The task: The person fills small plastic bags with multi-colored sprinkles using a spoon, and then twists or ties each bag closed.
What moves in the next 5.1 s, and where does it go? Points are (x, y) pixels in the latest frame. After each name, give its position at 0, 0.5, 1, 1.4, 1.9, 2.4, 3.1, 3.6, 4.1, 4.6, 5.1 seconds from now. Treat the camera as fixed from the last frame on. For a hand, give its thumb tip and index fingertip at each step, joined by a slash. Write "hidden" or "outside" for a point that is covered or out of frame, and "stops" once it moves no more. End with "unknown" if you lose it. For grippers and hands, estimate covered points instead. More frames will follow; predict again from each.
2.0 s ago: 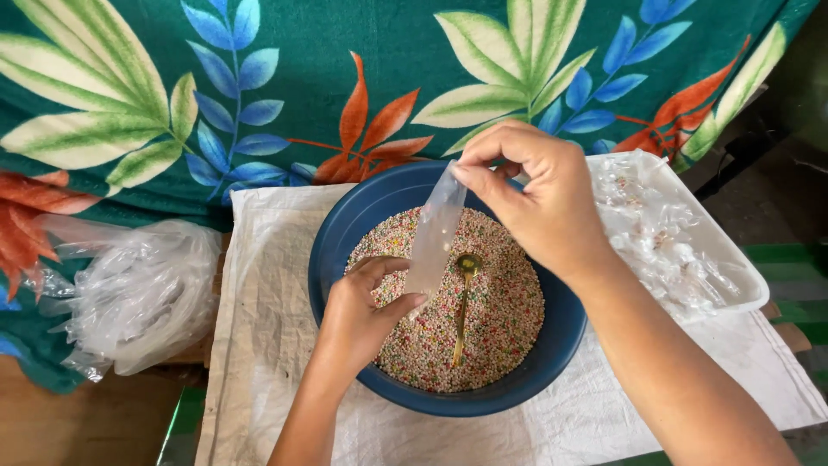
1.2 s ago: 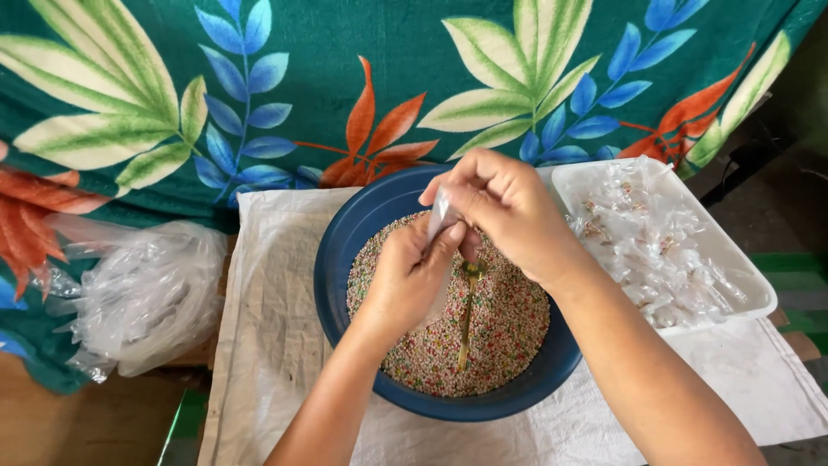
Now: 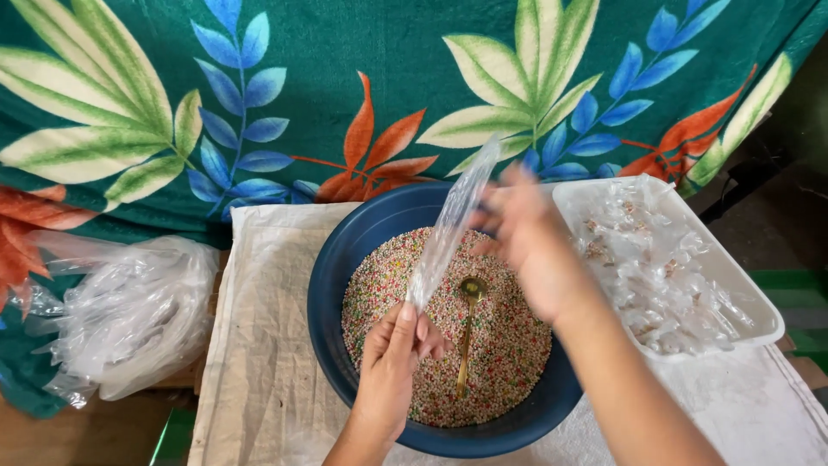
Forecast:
small clear plastic bag: (449, 233) (505, 253) (481, 294) (473, 320) (468, 328) (465, 308) (522, 248) (495, 302) (446, 323) (468, 323) (447, 265)
left hand: (410, 310)/(426, 342) (439, 327)/(439, 355) (430, 349)/(427, 374) (463, 304)/(444, 313) (490, 301)/(473, 298) (424, 301)/(433, 295) (449, 320)/(454, 360) (438, 352)/(434, 389) (447, 288)/(446, 289) (478, 329)/(473, 320) (451, 286)/(450, 289)
right hand: (496, 213)/(486, 178) (447, 281)/(448, 315) (574, 170)/(572, 224) (547, 252)/(550, 320) (509, 267)/(496, 299) (524, 331)/(520, 335) (455, 309)/(444, 339) (568, 227)/(574, 243) (522, 333)/(519, 369) (518, 256)/(512, 288) (435, 343)/(442, 337)

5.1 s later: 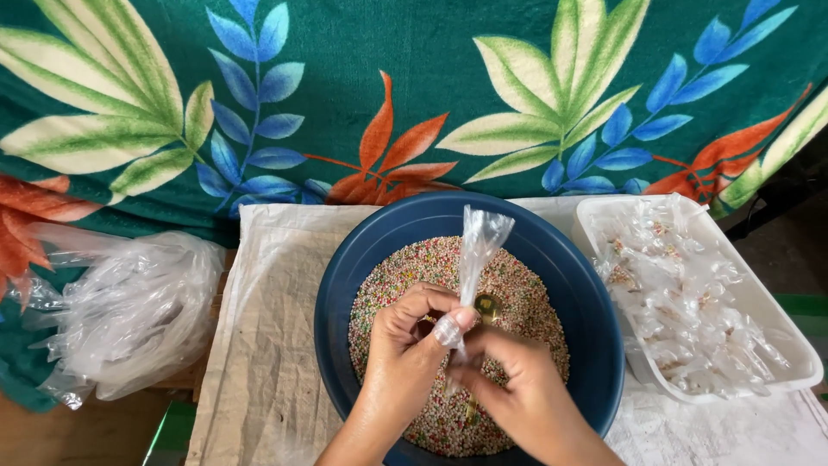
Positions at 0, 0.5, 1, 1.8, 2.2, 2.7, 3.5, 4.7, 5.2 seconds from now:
small clear plastic bag: (467, 291) (473, 315) (454, 308) (478, 330) (475, 340) (478, 342) (543, 325) hidden hidden
left hand: (471, 316)/(469, 318) (472, 337)/(466, 330) (463, 330)/(472, 315) (496, 358)/(473, 341) (485, 355)/(474, 343) (470, 341)/(468, 336) (489, 392)/(485, 357) (481, 413)/(475, 379) (400, 371)/(396, 339)
right hand: (450, 375)/(458, 370) (485, 347)/(486, 345) (479, 335)/(477, 314) (501, 326)/(501, 319) (488, 340)/(485, 317) (504, 342)/(515, 328) (579, 323)/(579, 303) (649, 268)/(643, 254) (583, 301)/(562, 257)

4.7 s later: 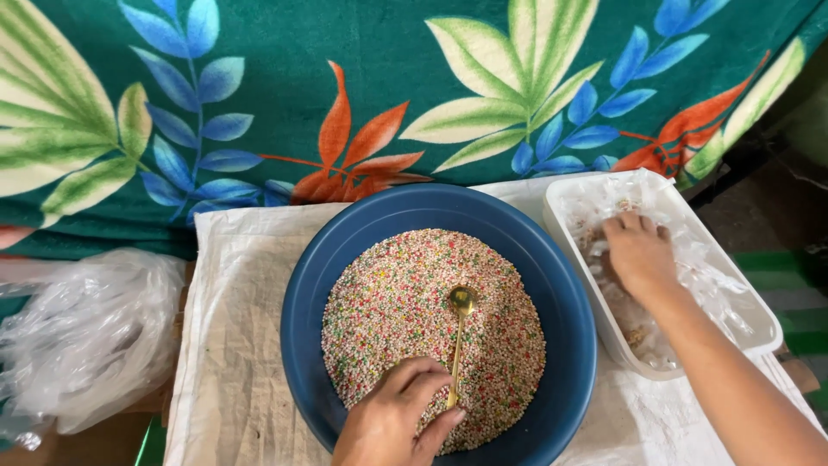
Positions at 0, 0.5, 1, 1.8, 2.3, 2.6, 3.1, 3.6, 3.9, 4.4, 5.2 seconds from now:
small clear plastic bag: hidden hidden outside (128, 162) (408, 340) (414, 353) (441, 336) (459, 336) (456, 327) (439, 340) (444, 336)
gold spoon: (458, 337) (458, 337) (456, 330) (478, 313) (478, 348) (547, 293) (542, 323) (502, 327) (496, 334) (495, 361) (597, 253)
left hand: (459, 412)/(451, 378) (370, 385)/(365, 350) (25, 270)/outside (142, 161)/(117, 164) (411, 341)/(404, 315) (409, 332)/(407, 339) (434, 340)/(429, 307) (457, 349)/(446, 343) (428, 334)/(438, 353) (414, 344)/(414, 355) (425, 353)/(425, 341)
right hand: (620, 245)/(614, 231) (556, 287)/(533, 245) (495, 369)/(454, 374) (523, 269)/(504, 278) (533, 301)/(514, 304) (639, 252)/(614, 250) (598, 283)/(575, 278) (485, 323)/(505, 340) (532, 312)/(513, 313) (534, 312)/(518, 321) (721, 167)/(686, 177)

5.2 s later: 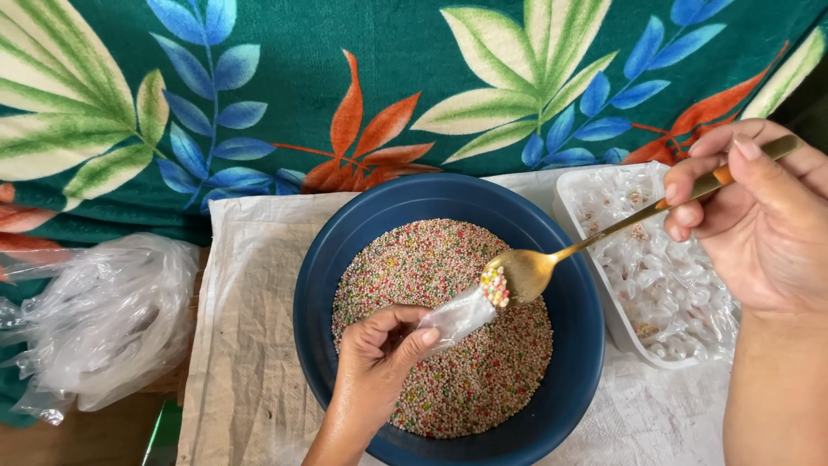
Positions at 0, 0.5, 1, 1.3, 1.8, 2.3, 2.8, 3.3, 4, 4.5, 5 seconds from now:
small clear plastic bag: (455, 317) (442, 311) (434, 314) (438, 314) (439, 300) (442, 287) (429, 298) (429, 294) (504, 289) (476, 254) (503, 215)
gold spoon: (608, 233) (563, 280) (502, 335) (570, 247) (556, 244) (501, 348) (569, 251) (557, 231) (439, 319) stops
left hand: (436, 333)/(436, 322) (433, 333)/(434, 321) (422, 338)/(422, 317) (427, 339)/(425, 319) (429, 326)/(427, 305) (442, 309)/(424, 284) (422, 323)/(412, 298) (420, 321)/(412, 300) (492, 314)/(485, 283) (451, 303)/(445, 249) (467, 267)/(477, 308)
right hand: (733, 148)/(699, 159) (649, 253)/(617, 261) (551, 275)/(543, 289) (665, 186)/(650, 199) (740, 206)/(690, 212) (536, 308)/(522, 323) (684, 203)/(656, 213) (727, 201)/(681, 201) (522, 311)/(511, 270) (481, 225)/(486, 222) (564, 103)/(581, 122)

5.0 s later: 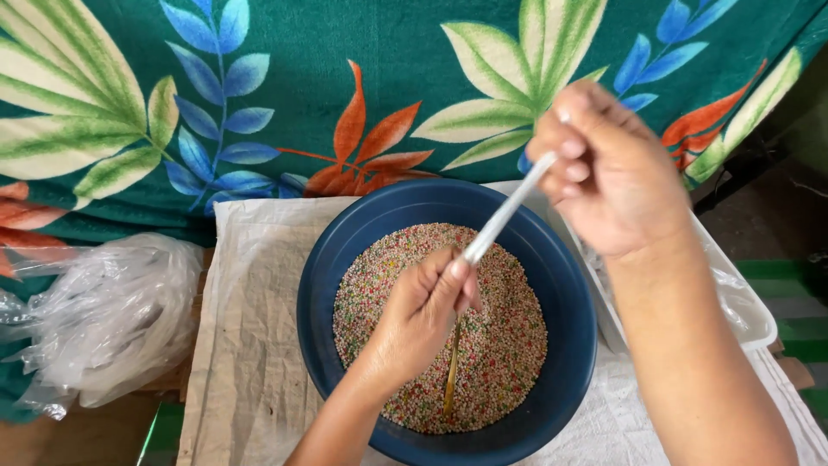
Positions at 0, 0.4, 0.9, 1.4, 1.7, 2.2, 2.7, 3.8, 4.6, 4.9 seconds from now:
small clear plastic bag: (502, 215) (525, 242) (515, 228) (530, 254) (499, 311) (494, 255) (514, 278) (511, 320) (469, 299) (452, 279)
left hand: (468, 265)/(477, 304) (471, 333)/(476, 364) (445, 326)/(476, 331) (457, 343)/(461, 386) (445, 364)/(447, 406) (445, 349)/(472, 369) (454, 351)/(469, 388) (492, 329)/(477, 324) (470, 323)/(465, 324) (456, 306)/(451, 303)
right hand: (558, 113)/(573, 130) (612, 66)/(629, 90) (447, 320)/(418, 329) (489, 279)/(493, 313) (577, 214)/(587, 238) (454, 345)/(420, 320) (454, 340)/(431, 339) (620, 263)/(598, 325) (527, 281)/(517, 257) (445, 331)/(456, 317)

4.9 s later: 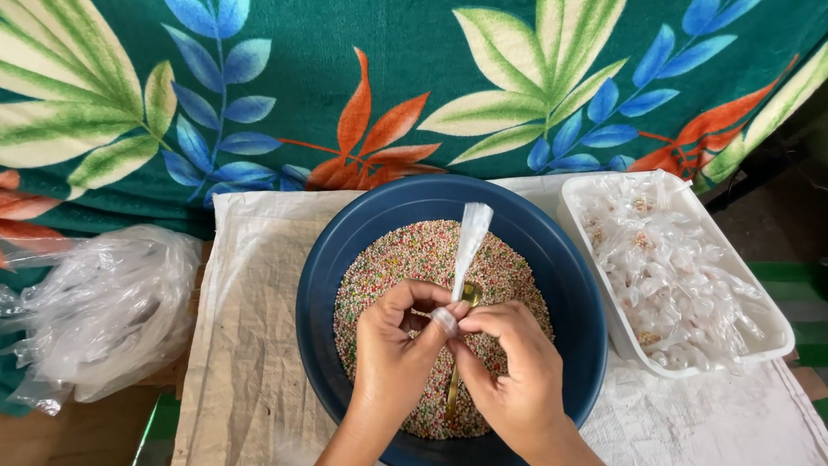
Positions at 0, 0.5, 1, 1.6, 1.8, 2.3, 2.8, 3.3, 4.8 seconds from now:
small clear plastic bag: (459, 282) (453, 296) (467, 326) (473, 328) (476, 334) (475, 342) hidden hidden hidden
gold spoon: (458, 356) (458, 356) (458, 356) (458, 356) (458, 356) (458, 356) (458, 356) (433, 311) (385, 310)
left hand: (463, 311)/(458, 308) (463, 330)/(468, 314) (453, 328)/(451, 331) (481, 345)/(453, 342) (480, 348)/(456, 337) (463, 357)/(458, 347) (279, 340)/(279, 327) (51, 256)/(51, 241) (19, 74)/outside
right hand: (451, 337)/(464, 323) (474, 327)/(471, 318) (482, 343)/(479, 344) (498, 329)/(498, 330) (501, 330)/(501, 326) (493, 330)/(496, 333) (620, 237)/(623, 213) (473, 403)/(454, 400) (454, 367)/(439, 354)

